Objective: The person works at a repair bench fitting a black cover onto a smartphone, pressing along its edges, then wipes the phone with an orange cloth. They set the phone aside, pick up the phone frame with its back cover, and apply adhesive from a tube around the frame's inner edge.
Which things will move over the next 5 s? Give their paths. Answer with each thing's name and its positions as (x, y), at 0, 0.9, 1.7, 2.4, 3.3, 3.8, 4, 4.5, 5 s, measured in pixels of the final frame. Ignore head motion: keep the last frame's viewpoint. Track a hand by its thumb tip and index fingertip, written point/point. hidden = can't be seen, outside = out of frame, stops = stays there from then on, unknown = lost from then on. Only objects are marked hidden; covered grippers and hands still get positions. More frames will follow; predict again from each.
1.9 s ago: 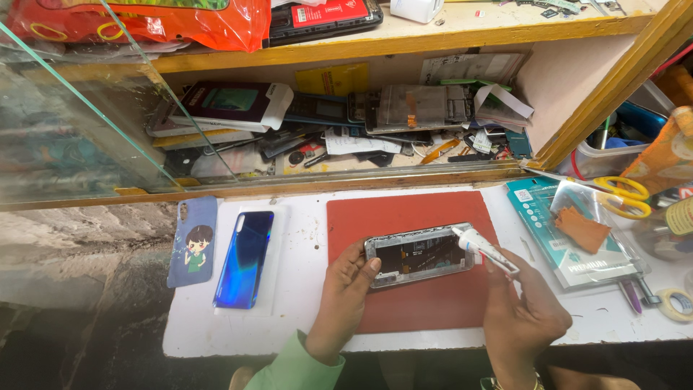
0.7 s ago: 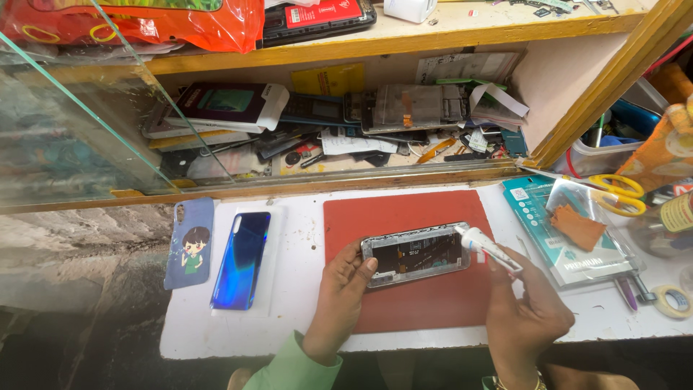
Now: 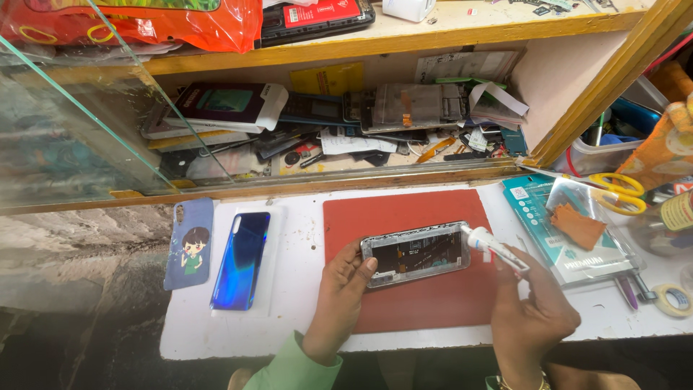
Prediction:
white adhesive tube: (494, 248) (468, 253) (419, 254) (453, 250) (495, 244) (501, 252) (500, 257) (500, 275) (523, 281)
right hand: (500, 259)/(512, 247) (476, 265)/(487, 250) (428, 267)/(435, 252) (462, 260)/(473, 245) (502, 257)/(518, 242) (507, 265)/(525, 249) (507, 269)/(522, 254) (508, 284)/(520, 271) (539, 299)/(539, 284)

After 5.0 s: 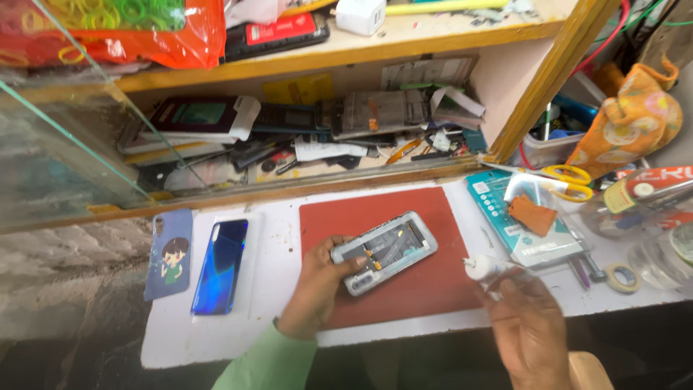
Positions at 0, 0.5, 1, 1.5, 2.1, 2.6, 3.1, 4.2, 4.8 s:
white adhesive tube: (493, 270) (412, 237) (410, 222) (401, 231) (387, 226) (396, 244) (402, 259) (416, 298) (423, 311)
left hand: (362, 261)/(355, 242) (393, 277)/(376, 236) (375, 235)/(371, 217) (378, 243)/(372, 227) (336, 231)/(371, 221) (335, 229)/(371, 219) (333, 229)/(369, 218) stops
right hand: (507, 286)/(506, 271) (427, 244)/(420, 232) (428, 225)/(422, 213) (411, 241)/(419, 221) (394, 235)/(403, 217) (402, 252)/(409, 234) (411, 265)/(414, 249) (427, 303)/(430, 288) (433, 320)/(434, 302)

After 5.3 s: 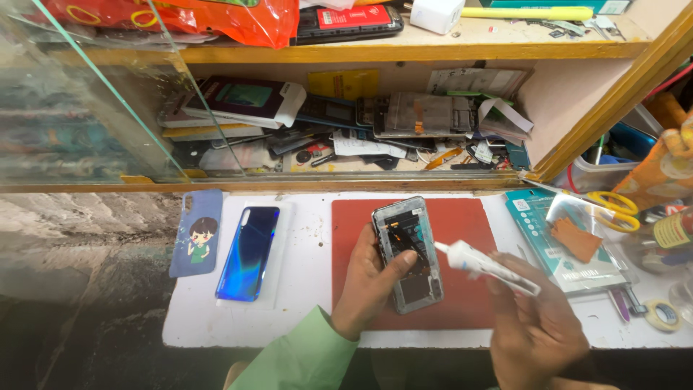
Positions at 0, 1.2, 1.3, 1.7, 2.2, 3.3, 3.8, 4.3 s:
white adhesive tube: (488, 268) (452, 228) (458, 227) (472, 225) (427, 241) (434, 238) (439, 234) (448, 231)
left hand: (412, 254)/(403, 227) (420, 268)/(405, 229) stops
right hand: (491, 279)/(505, 263) (459, 236)/(472, 223) (463, 234)/(477, 221) (475, 230)/(490, 224) (434, 249)/(448, 235) (441, 247)/(453, 232) (446, 243)/(458, 229) (454, 239)/(468, 225)

